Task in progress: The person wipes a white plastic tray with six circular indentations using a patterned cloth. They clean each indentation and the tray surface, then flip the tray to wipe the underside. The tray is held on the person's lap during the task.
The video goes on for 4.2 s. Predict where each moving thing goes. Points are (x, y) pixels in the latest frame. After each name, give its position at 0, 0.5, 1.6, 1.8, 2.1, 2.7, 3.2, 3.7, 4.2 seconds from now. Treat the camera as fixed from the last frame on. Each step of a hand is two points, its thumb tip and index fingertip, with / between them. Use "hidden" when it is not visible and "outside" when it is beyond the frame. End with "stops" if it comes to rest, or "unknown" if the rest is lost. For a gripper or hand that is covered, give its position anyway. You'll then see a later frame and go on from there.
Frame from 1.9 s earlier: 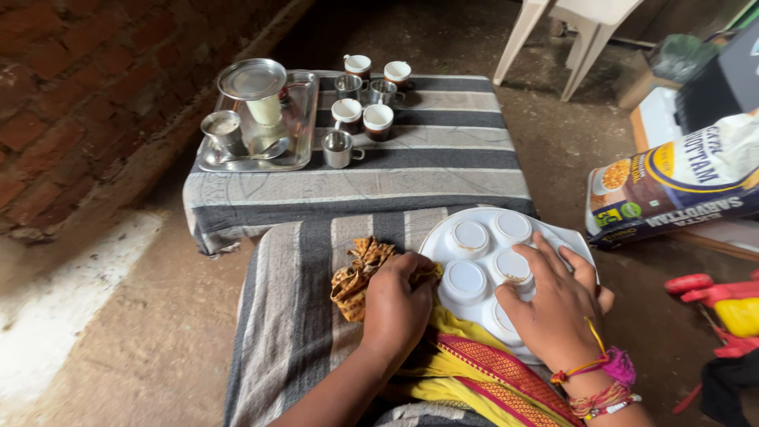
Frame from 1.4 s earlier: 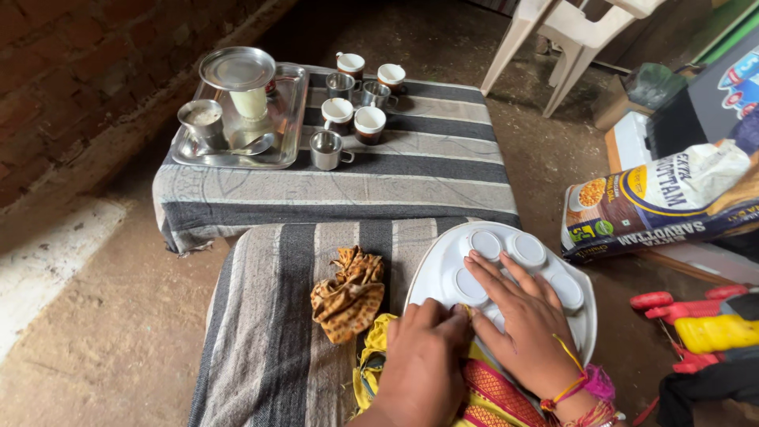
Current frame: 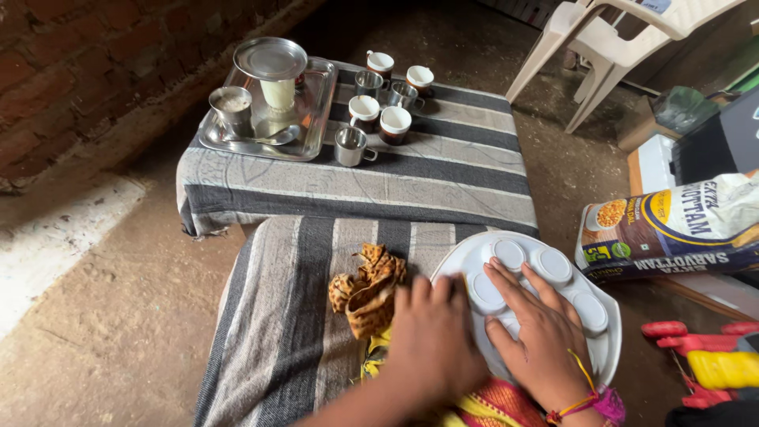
white plastic tray with round indentations: (524, 308) (525, 309) (533, 305) (539, 309) (533, 307) (534, 305) (519, 294) (522, 297) (542, 295)
yellow cloth with red border: (457, 401) (466, 402) (465, 404) (458, 403) (453, 401) (465, 403) (472, 408) (483, 404) (498, 405)
left hand: (475, 358)/(453, 292) (456, 369)/(444, 309) (438, 370)/(428, 345) (437, 343)/(433, 305) (434, 348)/(431, 281) (433, 353)/(428, 328) (454, 354)/(452, 346) (457, 301)/(461, 297) (480, 319)/(490, 316)
right hand: (490, 322)/(488, 265) (490, 322)/(489, 266) (490, 323)/(483, 266) (491, 327)/(481, 269) (488, 323)/(480, 266) (493, 326)/(480, 266) (519, 336)/(482, 284) (539, 331)/(493, 291) (512, 352)/(505, 262)

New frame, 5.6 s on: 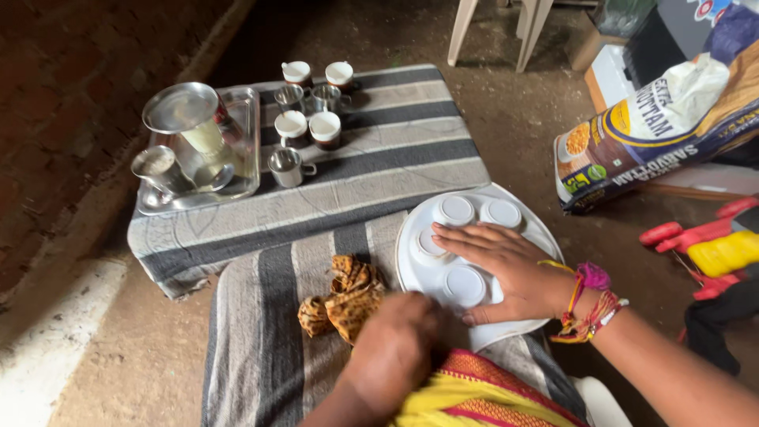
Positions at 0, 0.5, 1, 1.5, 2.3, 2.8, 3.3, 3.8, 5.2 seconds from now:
white plastic tray with round indentations: (478, 263) (479, 262) (491, 255) (487, 271) (486, 272) (492, 269) stops
yellow cloth with red border: (474, 394) (456, 387) (473, 391) (444, 371) (440, 381) (440, 375) (445, 376) (452, 377) (445, 373)
left hand: (425, 340)/(439, 312) (404, 301)/(415, 296) (448, 353)/(454, 344) (407, 272)/(403, 269) (398, 283)/(412, 277) (409, 265)/(414, 260) (417, 297)/(419, 286) (420, 318)/(418, 301) (402, 295)/(410, 287)
right hand: (465, 322)/(439, 239) (468, 319)/(438, 238) (453, 316)/(432, 238) (484, 339)/(433, 258) (467, 333)/(438, 251) (471, 333)/(440, 249) (468, 336)/(438, 250) (470, 337)/(432, 250) (469, 333)/(430, 251)

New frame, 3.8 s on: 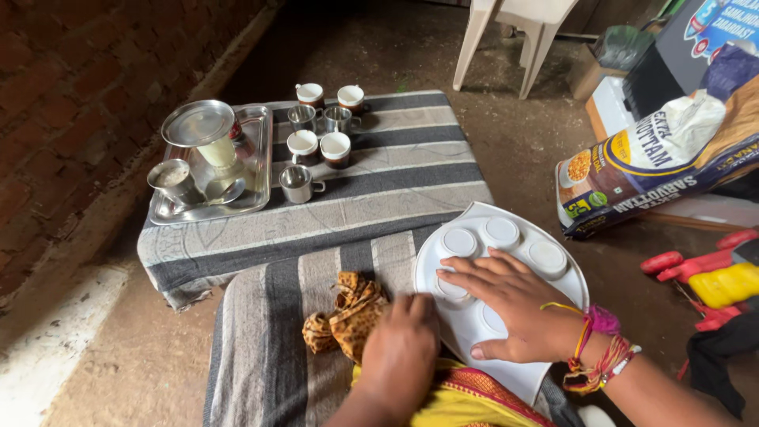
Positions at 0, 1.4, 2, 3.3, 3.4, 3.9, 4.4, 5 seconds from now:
yellow cloth with red border: (457, 399) (449, 394) (450, 399) (452, 389) (451, 389) (452, 396) (444, 379) (455, 392)
left hand: (426, 337)/(423, 320) (409, 312)/(416, 305) (409, 342)/(419, 297) (433, 297)/(412, 294) (433, 290)/(421, 296) (438, 330)/(434, 332) (419, 258)/(418, 266) (427, 304)/(420, 315)

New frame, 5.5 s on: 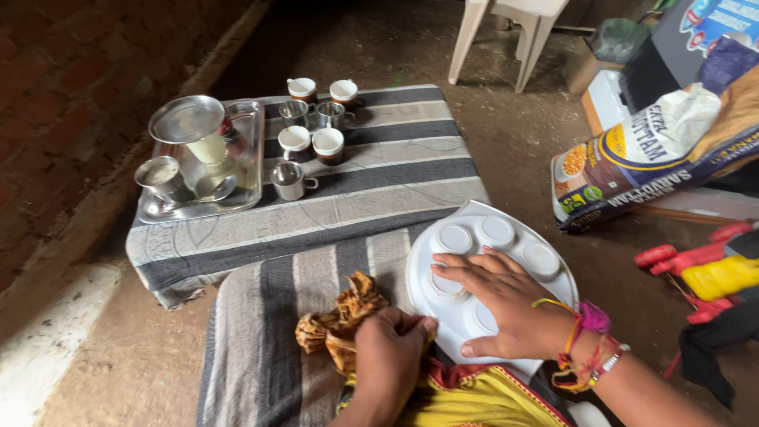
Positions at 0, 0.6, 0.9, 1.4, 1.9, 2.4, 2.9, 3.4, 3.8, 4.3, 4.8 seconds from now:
white plastic tray with round indentations: (492, 287) (498, 281) (497, 283) (494, 285) (501, 276) (479, 273) (449, 260) (446, 265) (443, 271) (439, 269) (436, 274)
yellow cloth with red border: (457, 396) (489, 406) (482, 403) (481, 409) (478, 407) (496, 418) (523, 410) (529, 412) (530, 411) (528, 408) (508, 401)
left hand: (432, 322)/(419, 332) (452, 362)/(461, 335) (431, 346)/(453, 326) (439, 351)/(457, 314) (443, 370)/(461, 343) (470, 399)/(489, 358) (507, 375)/(525, 314) (500, 387)/(518, 330) (518, 362)/(531, 300) (532, 320)/(537, 276) (523, 297)/(528, 254)
right hand: (467, 356)/(439, 273) (471, 344)/(440, 271) (468, 358)/(439, 271) (461, 358)/(437, 272) (552, 271)/(590, 234) (576, 258)/(526, 245) (535, 241)/(489, 235) (526, 241)/(483, 238) (523, 244)/(483, 249) (521, 244)/(471, 258) (530, 247)/(487, 240)

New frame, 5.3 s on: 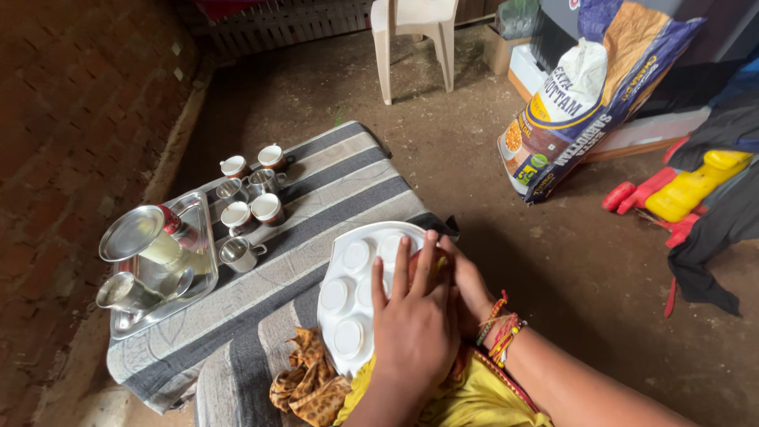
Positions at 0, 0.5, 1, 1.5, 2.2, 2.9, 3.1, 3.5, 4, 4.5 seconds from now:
yellow cloth with red border: (463, 394) (438, 390) (444, 391) (442, 399) (438, 397) (446, 380) (453, 381) (456, 383) (458, 385) (431, 375)
left hand: (452, 298)/(443, 257) (379, 344)/(378, 338) (436, 357)/(438, 320) (440, 358)/(434, 326) (460, 297)/(436, 254) (451, 277)/(433, 242) (447, 301)/(444, 268) (448, 323)/(451, 292) (453, 314)/(434, 269) (431, 282)/(421, 275)
right hand: (447, 239)/(410, 264) (441, 239)/(406, 248) (452, 238)/(412, 244) (452, 242)/(413, 247) (459, 235)/(411, 251) (464, 236)/(411, 245) (459, 231)/(404, 259) (459, 231)/(403, 264) (449, 234)/(403, 262) (453, 241)/(408, 261)

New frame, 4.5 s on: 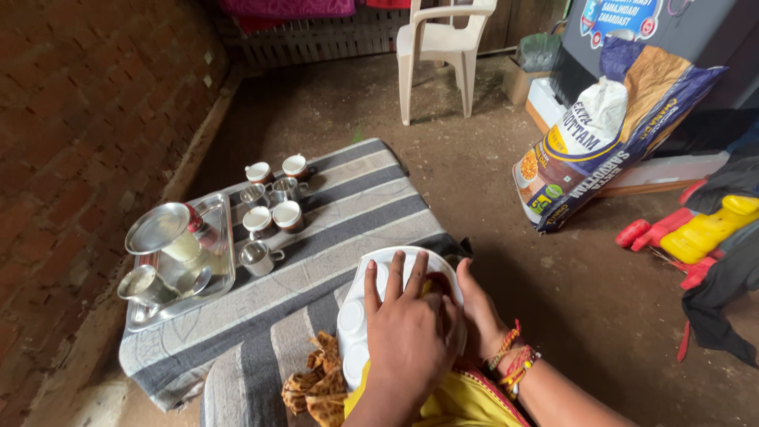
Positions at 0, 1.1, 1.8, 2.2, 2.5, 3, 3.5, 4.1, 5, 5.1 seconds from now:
white plastic tray with round indentations: (400, 316) (422, 278) (442, 258) (441, 283) (433, 280) (409, 290) (413, 291) (415, 293) (432, 299) (428, 297)
orange-brown patterned cloth: (317, 383) (317, 383) (320, 359) (314, 317) (290, 358) (276, 360) (277, 370) (281, 363) (297, 351) (294, 347)
yellow cloth with red border: (454, 399) (371, 355) (359, 399) stops
left hand: (449, 305)/(438, 298) (477, 410)/(488, 389) (329, 354)/(309, 336) (315, 304)/(299, 282) (380, 323)/(363, 299) (367, 333)/(368, 313) (366, 357)/(368, 331) (360, 317)/(362, 318) (366, 306)/(374, 285) (369, 297)/(368, 276)
right hand: (467, 266)/(420, 281) (498, 241)/(461, 245) (523, 238)/(484, 229) (501, 252)/(487, 253) (488, 249)/(498, 212) (403, 338)/(397, 260) (407, 343)/(399, 264) (405, 342)/(400, 261) (401, 342)/(405, 269) (401, 339)/(405, 268)

